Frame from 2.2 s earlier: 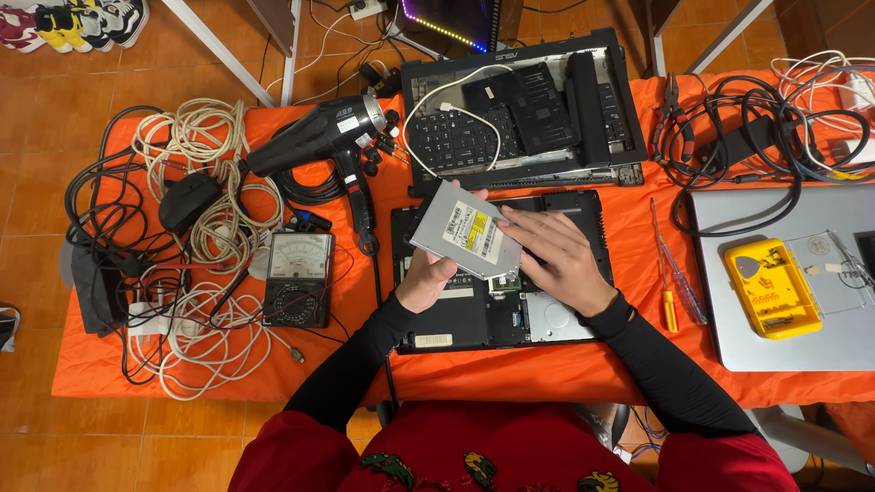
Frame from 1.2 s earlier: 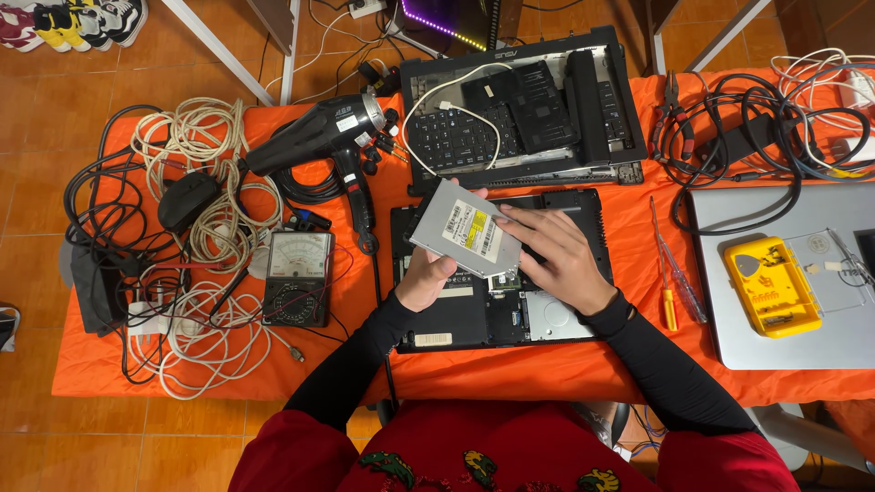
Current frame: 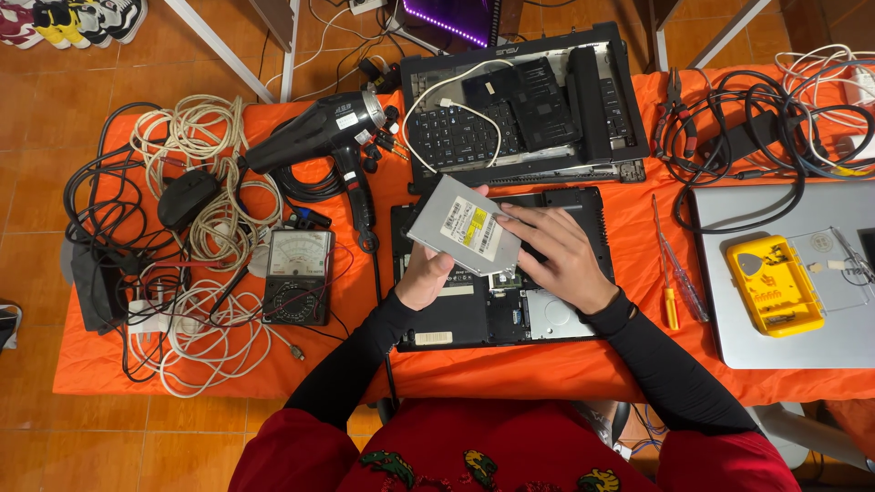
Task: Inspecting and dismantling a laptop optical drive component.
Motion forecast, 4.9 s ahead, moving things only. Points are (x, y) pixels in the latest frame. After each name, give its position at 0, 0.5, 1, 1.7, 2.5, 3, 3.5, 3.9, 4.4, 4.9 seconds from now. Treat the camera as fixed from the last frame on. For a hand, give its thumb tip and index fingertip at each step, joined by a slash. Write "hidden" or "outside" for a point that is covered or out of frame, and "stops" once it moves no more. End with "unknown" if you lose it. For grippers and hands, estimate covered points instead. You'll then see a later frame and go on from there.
left hand: (450, 258)/(463, 187) (420, 233)/(439, 163) (421, 230)/(435, 177) (427, 250)/(432, 176) (473, 265)/(425, 173) (490, 279)/(428, 177) (483, 281)/(425, 176) stops
right hand: (512, 253)/(503, 219) (508, 257)/(502, 226) (512, 238)/(511, 220) (510, 240)/(510, 224) (501, 264)/(503, 204) (501, 268)/(493, 214) stops

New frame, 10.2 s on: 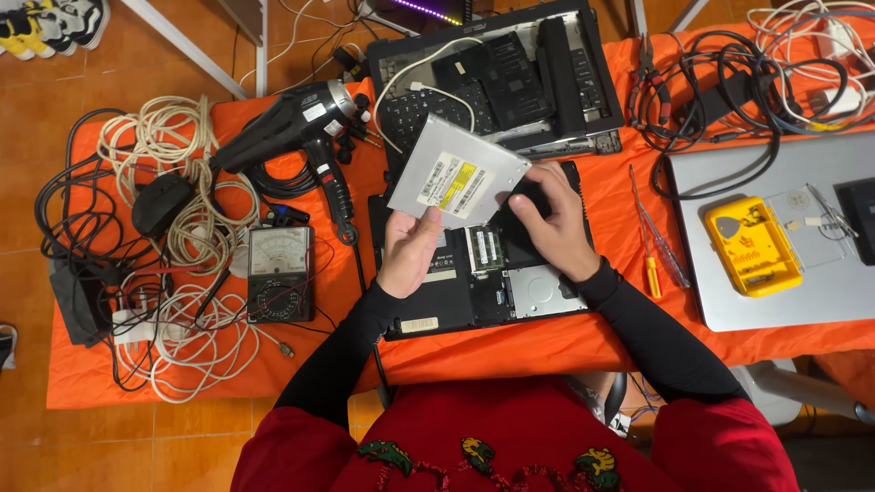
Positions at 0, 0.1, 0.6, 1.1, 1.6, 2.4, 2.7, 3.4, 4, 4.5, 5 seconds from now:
silver laptop optical drive: (457, 174) (458, 182) (470, 174) (481, 174) (484, 179) (474, 162) (478, 156) (455, 177) (433, 177) stops
long yellow-handled screwdriver: (643, 238) (643, 238) (643, 238) (643, 238) (643, 238) (643, 238) (662, 232) (856, 340) outside (859, 362) (867, 374)
left hand: (432, 212)/(440, 183) (432, 216)/(443, 188) (430, 217)/(450, 190) (451, 202)/(462, 182) (461, 208)/(445, 159) (459, 198)/(448, 157) (463, 189)/(465, 162) (444, 212)/(447, 201) (420, 202)/(421, 168) (424, 200)/(420, 165) (434, 197)/(430, 156)
right hand: (511, 198)/(515, 172) (517, 196)/(514, 187) (531, 178)/(531, 189) (541, 166)/(536, 179) (521, 186)/(506, 183) (676, 239)/(685, 237) (666, 277)/(689, 271) outside outside outside outside

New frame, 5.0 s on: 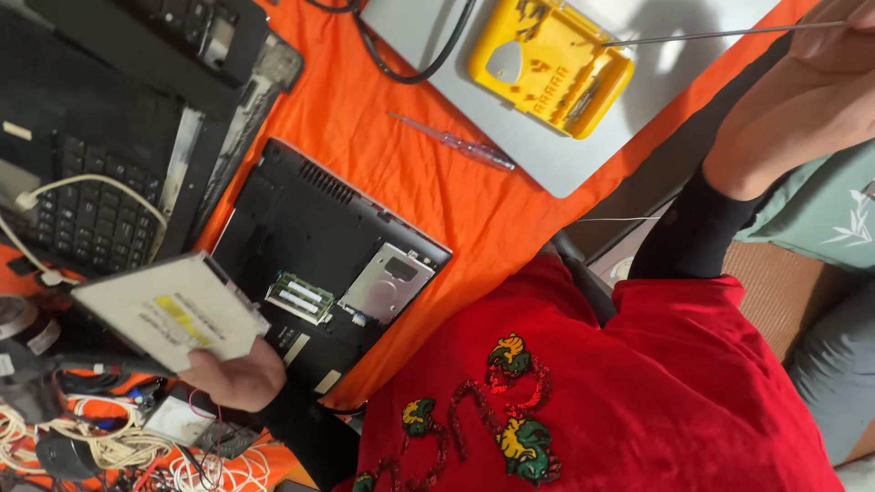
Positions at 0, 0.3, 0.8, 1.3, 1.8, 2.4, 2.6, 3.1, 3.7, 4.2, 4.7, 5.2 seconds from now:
silver laptop optical drive: (174, 314) (175, 316) (166, 318) (217, 260) (162, 315) (147, 328) (140, 336) (121, 346) (116, 341) (120, 351) (144, 351) (141, 340)
long yellow-handled screwdriver: (779, 29) (781, 52) (757, 79) (698, 34) (570, 70) (590, 40) (595, 52) (610, 84) (612, 82) (586, 72) (598, 101) (501, 35)
left hand: (199, 351)/(148, 304) (202, 350)/(154, 304) (192, 351)/(166, 306) (229, 303)/(189, 281) (194, 361)/(130, 331) (181, 369)/(122, 341) (176, 375)/(115, 345) (167, 383)/(110, 351) (162, 380)/(109, 347) (165, 387)/(109, 358) (176, 389)/(112, 357) (190, 367)/(151, 337)
right hand: outside/(843, 40) outside/(811, 71) outside/(819, 77) (773, 115)/(761, 43) (589, 185)/(598, 149) (639, 142)/(629, 110) (648, 153)/(642, 120) (660, 189)/(655, 156) (653, 179)/(653, 153) (636, 174)/(636, 147) (644, 214)/(640, 177) (591, 176)/(544, 114)

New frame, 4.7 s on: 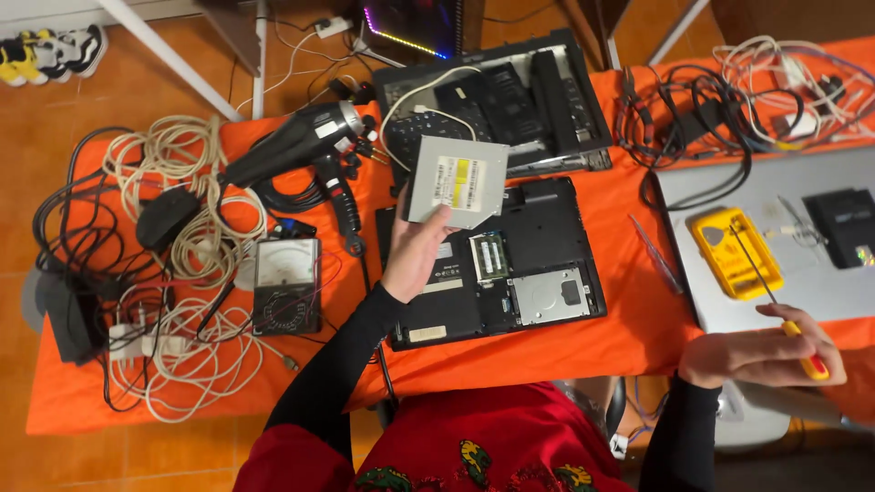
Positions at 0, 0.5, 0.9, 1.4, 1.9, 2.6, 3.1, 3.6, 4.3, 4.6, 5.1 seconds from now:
silver laptop optical drive: (458, 182) (448, 180) (437, 177) (427, 175) (430, 175) (439, 182) (438, 179) (445, 179) (448, 184) stops
long yellow-handled screwdriver: (777, 303) (774, 227) (691, 133) (622, 118) (650, 113) (631, 119) (592, 127) (592, 124) (599, 126) stops
left hand: (442, 210)/(429, 171) (444, 213)/(438, 186) (433, 206)/(438, 189) (424, 206)/(423, 181) (422, 205)/(426, 189) (431, 214)/(435, 198) (434, 218)/(434, 197) (436, 215)/(437, 199) (435, 219)/(434, 199) stops
right hand: (811, 345)/(806, 337) (848, 258)/(827, 234) (800, 127)/(772, 126) (709, 86)/(689, 97) (738, 78)/(713, 94) (710, 80)/(688, 96) (648, 89)/(632, 96) (639, 78)/(630, 96) (646, 81)/(637, 99) stops

